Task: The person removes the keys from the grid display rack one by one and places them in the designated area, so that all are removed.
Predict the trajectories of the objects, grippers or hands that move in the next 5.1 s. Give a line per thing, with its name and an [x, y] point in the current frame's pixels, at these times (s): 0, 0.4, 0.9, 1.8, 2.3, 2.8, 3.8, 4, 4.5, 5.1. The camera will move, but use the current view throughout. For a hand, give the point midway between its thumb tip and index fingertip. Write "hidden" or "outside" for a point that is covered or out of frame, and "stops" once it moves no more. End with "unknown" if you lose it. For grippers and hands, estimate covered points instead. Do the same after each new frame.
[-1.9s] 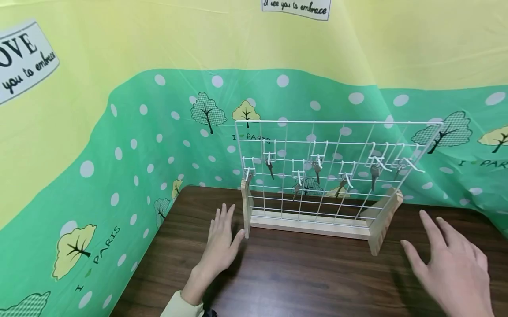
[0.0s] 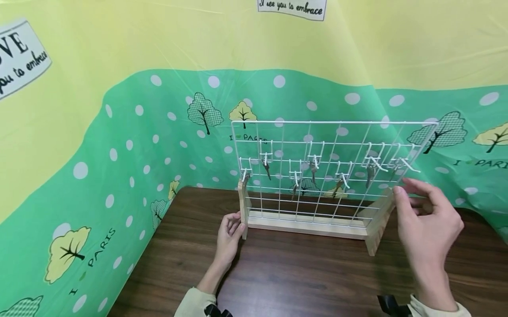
silver key: [397, 171] [397, 171] [396, 171] [397, 173] [400, 176] [400, 182] [407, 190] [402, 195] [373, 210] [337, 224]
right hand: [413, 183] [412, 172] [409, 166] [410, 167] [419, 170] [422, 175] [430, 182] [425, 187] [391, 200] [352, 214]

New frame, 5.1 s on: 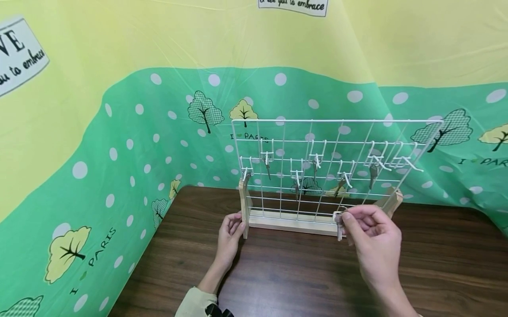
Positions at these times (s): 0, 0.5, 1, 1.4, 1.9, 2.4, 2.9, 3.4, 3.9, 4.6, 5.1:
silver key: [339, 224] [314, 232] [298, 239] [286, 244] [275, 250] [265, 255] [260, 258] [258, 261] stops
right hand: [355, 214] [328, 225] [311, 232] [298, 238] [286, 245] [276, 251] [270, 254] [268, 257] [267, 259] [264, 259] [263, 262]

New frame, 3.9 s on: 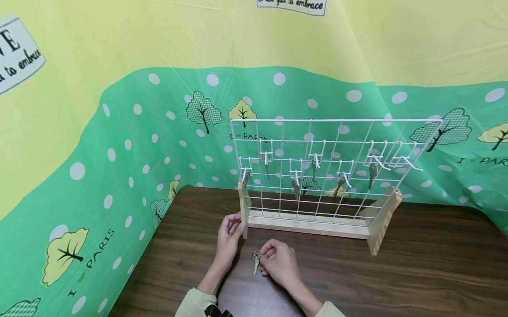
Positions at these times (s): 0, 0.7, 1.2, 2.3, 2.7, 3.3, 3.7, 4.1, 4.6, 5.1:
right hand: [267, 259] [264, 259] [262, 262] [258, 261] [258, 261] [259, 260] [260, 261] [262, 253] [275, 237] [301, 217]

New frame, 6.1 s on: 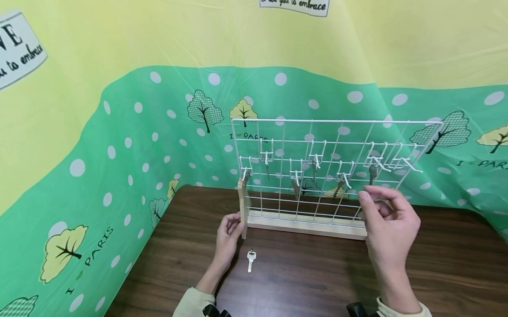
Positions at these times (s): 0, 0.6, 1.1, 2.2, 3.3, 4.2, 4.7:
silver key: [373, 174] [373, 174] [372, 176] [375, 186] [373, 195] [338, 204] [330, 210]
right hand: [373, 191] [384, 182] [380, 181] [385, 186] [383, 189] [348, 197] [339, 204]

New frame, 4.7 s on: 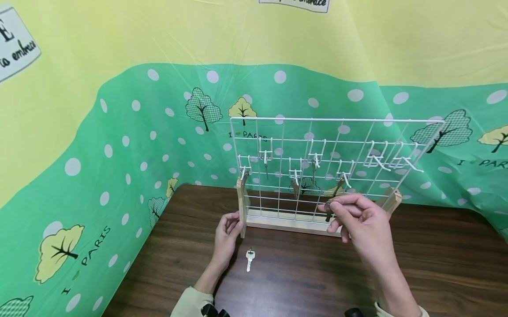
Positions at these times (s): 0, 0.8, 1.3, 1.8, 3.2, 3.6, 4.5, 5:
silver key: [329, 210] [303, 221] [293, 228] [283, 236] [267, 257] stops
right hand: [339, 204] [314, 214] [303, 221] [294, 230] [278, 254] stops

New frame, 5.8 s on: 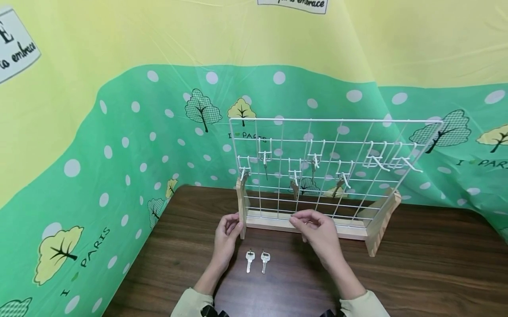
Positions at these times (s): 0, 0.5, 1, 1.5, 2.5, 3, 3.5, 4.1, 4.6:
silver key: [339, 185] [339, 185] [339, 185] [339, 188] [344, 192] [349, 196] [343, 203] [328, 209] [319, 217]
right hand: [299, 220] [323, 206] [339, 196] [346, 190] [350, 196] [356, 196] [349, 203] [333, 207] [324, 214]

